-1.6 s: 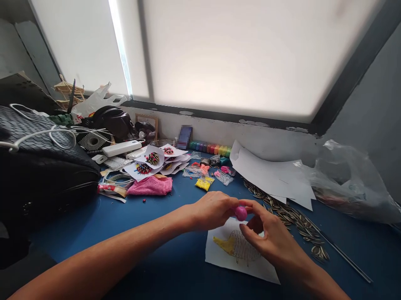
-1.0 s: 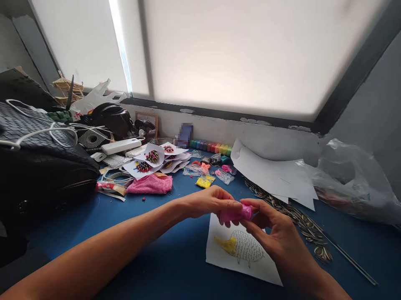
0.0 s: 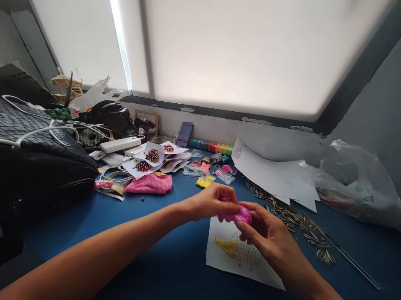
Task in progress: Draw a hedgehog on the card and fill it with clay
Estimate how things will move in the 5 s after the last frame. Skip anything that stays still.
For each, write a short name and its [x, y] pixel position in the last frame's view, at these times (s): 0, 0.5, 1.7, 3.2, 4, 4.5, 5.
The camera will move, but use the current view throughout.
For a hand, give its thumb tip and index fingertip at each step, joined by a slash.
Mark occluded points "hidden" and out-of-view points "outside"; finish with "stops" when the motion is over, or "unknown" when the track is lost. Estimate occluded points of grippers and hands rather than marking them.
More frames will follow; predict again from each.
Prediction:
plastic packet of pink clay: [236, 213] [235, 214] [240, 218] [243, 226] [242, 233] [242, 228] [237, 218]
piece of pink clay: hidden hidden hidden [266, 236] [270, 246] [271, 245] [281, 240]
left hand: [247, 211]/[236, 211] [248, 203]/[239, 213] [250, 233]/[247, 218] [253, 220]/[243, 226] [250, 228]/[245, 233] [253, 227]/[247, 230] [250, 212]/[244, 218]
right hand: [236, 220]/[231, 207] [239, 218]/[233, 203] [248, 225]/[239, 221] [252, 231]/[244, 217] [248, 238]/[246, 234] [254, 235]/[246, 230] [261, 226]/[255, 218]

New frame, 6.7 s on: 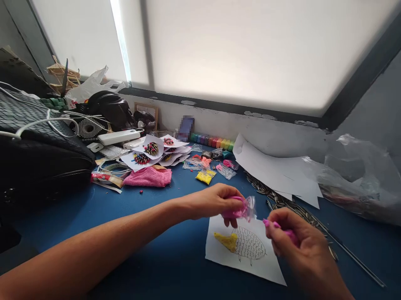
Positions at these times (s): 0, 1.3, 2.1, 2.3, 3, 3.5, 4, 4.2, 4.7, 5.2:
plastic packet of pink clay: [239, 208] [228, 170] [225, 175] stops
piece of pink clay: [285, 234] [277, 231] [272, 216] [271, 217] [251, 226] [246, 211] [247, 214] [244, 217] [245, 227] [249, 223]
left hand: [253, 206]/[249, 211] [232, 179]/[236, 172] [232, 187]/[240, 183] [237, 196]/[241, 199] [261, 217]/[258, 223] [258, 216]/[254, 214] [259, 231]/[254, 215] [255, 233]/[243, 228] [255, 244]/[244, 237] [256, 210]/[251, 235]
right hand: [265, 220]/[267, 231] [267, 207]/[265, 229] [265, 212]/[261, 209] [264, 213]/[260, 212] [255, 216]/[249, 217] [248, 220]/[246, 211] [249, 226]/[248, 225] [248, 225]/[243, 221] [250, 223]/[242, 224] [255, 218]/[248, 218]

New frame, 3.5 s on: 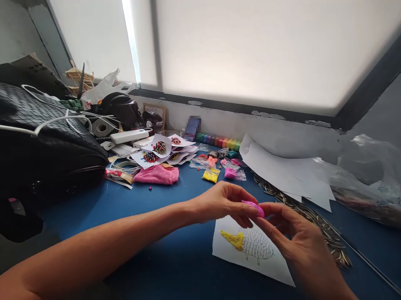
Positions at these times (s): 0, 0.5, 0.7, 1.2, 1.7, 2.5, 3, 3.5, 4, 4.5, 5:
piece of pink clay: [253, 209] [254, 212] [251, 215] [252, 225] [256, 221] [257, 221] [255, 215] [252, 209] [253, 211] [251, 219] [252, 216]
left hand: [265, 214]/[261, 212] [267, 229]/[261, 214] [262, 231]/[250, 226] [262, 242]/[251, 235] [263, 208]/[258, 233] [262, 206]/[256, 222] [262, 201]/[249, 215] [259, 216]/[249, 210] [259, 222]/[250, 213] [260, 212]/[254, 217] [263, 204]/[252, 211]
right hand: [255, 218]/[253, 209] [256, 223]/[255, 223] [255, 223]/[250, 219] [257, 221]/[249, 222] [262, 216]/[255, 216] [260, 216]/[256, 221] [255, 220]/[255, 232] [265, 215]/[258, 224] [264, 215]/[258, 226] [253, 225]/[252, 236] [255, 219]/[250, 233]

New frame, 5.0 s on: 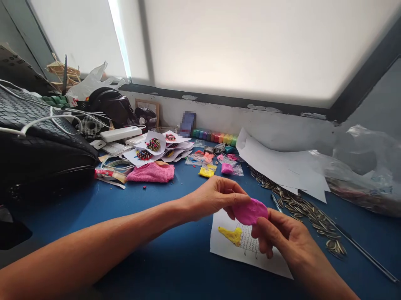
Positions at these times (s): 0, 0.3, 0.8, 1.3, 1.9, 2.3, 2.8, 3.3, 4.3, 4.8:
piece of pink clay: [251, 212] [256, 208] [254, 208] [255, 210] [256, 218] [258, 229] [261, 226] [260, 227] [255, 228] [255, 214]
left hand: [262, 199]/[251, 206] [259, 209]/[256, 199] [256, 213]/[253, 202] [252, 212]/[252, 199] [261, 228]/[250, 229] [264, 237]/[244, 240] [266, 227]/[255, 219] [265, 240]/[255, 222] [263, 247]/[258, 243] [261, 225]/[255, 232]
right hand: [254, 215]/[249, 229] [257, 212]/[254, 225] [255, 216]/[248, 220] [256, 216]/[248, 218] [261, 213]/[254, 214] [254, 217]/[247, 223] [257, 215]/[252, 222] [262, 215]/[258, 219] [260, 215]/[251, 214] [266, 210]/[257, 214]

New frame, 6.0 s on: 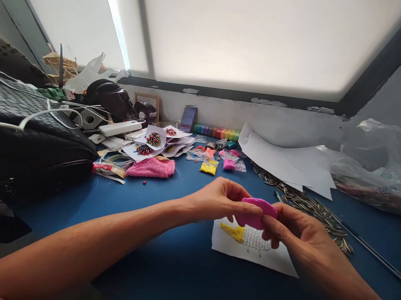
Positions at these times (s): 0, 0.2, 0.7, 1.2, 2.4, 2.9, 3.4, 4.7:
piece of pink clay: [256, 212] [257, 219] [266, 231] [258, 233] [255, 232] stops
left hand: [269, 212]/[254, 217] [268, 209]/[256, 222] [231, 241]/[246, 209] [231, 241]/[248, 214] [234, 240]/[255, 225] [234, 239]/[254, 226] [230, 240]/[250, 216] [231, 238]/[252, 224]
right hand: [260, 213]/[253, 218] [264, 208]/[255, 213] [264, 218]/[258, 225] [257, 218]/[257, 229] unknown

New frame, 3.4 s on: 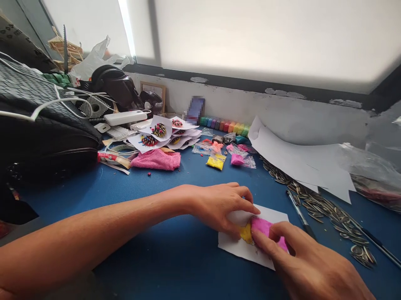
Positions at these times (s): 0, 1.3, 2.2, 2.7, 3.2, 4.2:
left hand: [239, 240]/[261, 217] [240, 239]/[264, 225] [239, 237]/[258, 214] [241, 246]/[259, 212] [242, 247]/[261, 220] [239, 246]/[259, 221]
right hand: [280, 253]/[253, 230] [278, 251]/[252, 229] [283, 238]/[260, 222] [266, 220]/[259, 221] [259, 222]/[259, 224] [257, 218]/[254, 225]

